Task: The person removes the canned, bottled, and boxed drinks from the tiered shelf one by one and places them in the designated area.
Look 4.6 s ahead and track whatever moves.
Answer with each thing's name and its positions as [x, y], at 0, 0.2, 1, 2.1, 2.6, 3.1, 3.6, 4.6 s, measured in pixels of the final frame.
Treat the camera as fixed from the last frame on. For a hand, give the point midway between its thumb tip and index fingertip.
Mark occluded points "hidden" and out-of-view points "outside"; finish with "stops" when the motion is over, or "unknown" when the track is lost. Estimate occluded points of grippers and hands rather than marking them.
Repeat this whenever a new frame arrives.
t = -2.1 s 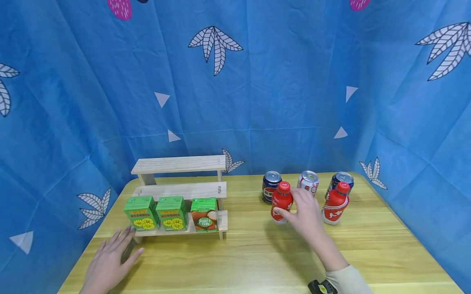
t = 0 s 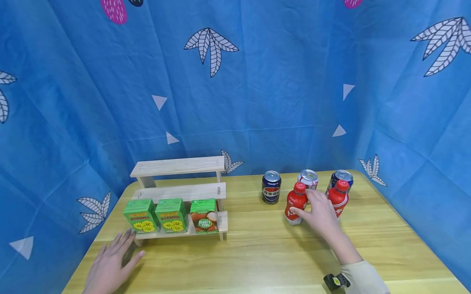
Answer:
right hand: [299, 199] [299, 198] [294, 183] [243, 191] [222, 200] [207, 206] [201, 209] [202, 217]

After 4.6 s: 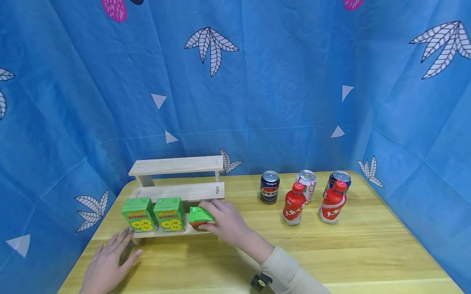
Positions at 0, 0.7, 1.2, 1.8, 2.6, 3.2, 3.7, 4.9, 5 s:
green and orange drink carton: [201, 217] [219, 220] [239, 221] [262, 225] [294, 225] [318, 227] [333, 227] [354, 230] [355, 230]
right hand: [201, 216] [218, 218] [237, 220] [260, 224] [291, 223] [314, 224] [330, 225] [350, 224] [352, 224]

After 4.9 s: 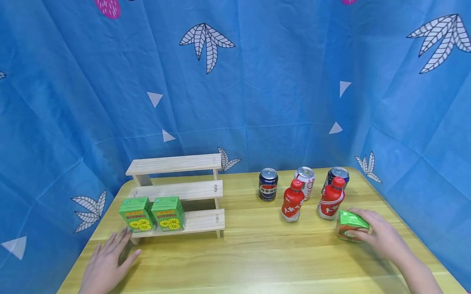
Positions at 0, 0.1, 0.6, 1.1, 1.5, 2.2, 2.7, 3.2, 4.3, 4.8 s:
right hand: [349, 220] [350, 220] [357, 220] [359, 219] [361, 215] [357, 212] [346, 206] [320, 202] [252, 212] [225, 217]

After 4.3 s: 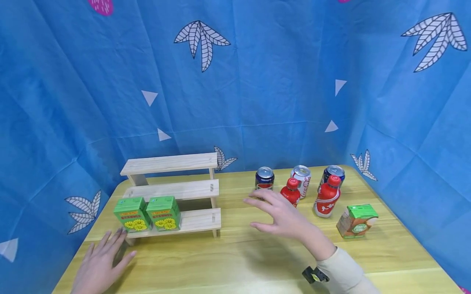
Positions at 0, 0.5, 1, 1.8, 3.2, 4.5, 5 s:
green carton with yellow flowers: [163, 214] [163, 214] [163, 214] [163, 214] [161, 214] [161, 217] [174, 216]
right hand: [248, 212] [221, 216] [199, 215] [174, 208] [165, 208] [164, 213] [177, 213]

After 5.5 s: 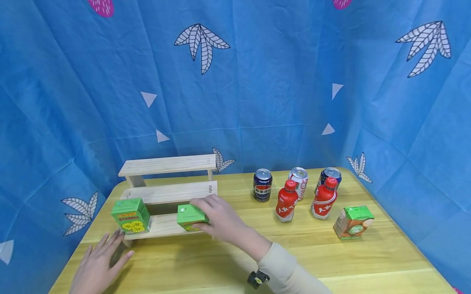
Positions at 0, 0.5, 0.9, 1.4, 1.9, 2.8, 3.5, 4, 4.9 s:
green carton with yellow flowers: [191, 217] [214, 216] [234, 218] [258, 222] [270, 224] [297, 230] [310, 231] [313, 230] [314, 229]
right hand: [193, 214] [215, 213] [234, 216] [257, 219] [270, 222] [295, 229] [309, 227] [312, 224] [315, 219]

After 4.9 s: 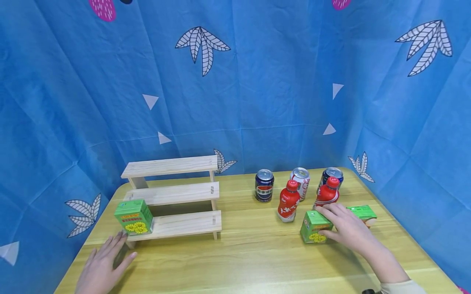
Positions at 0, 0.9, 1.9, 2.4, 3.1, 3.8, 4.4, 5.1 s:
right hand: [317, 219] [297, 212] [251, 217] [220, 222] [186, 223] [158, 216] [141, 213] [137, 211]

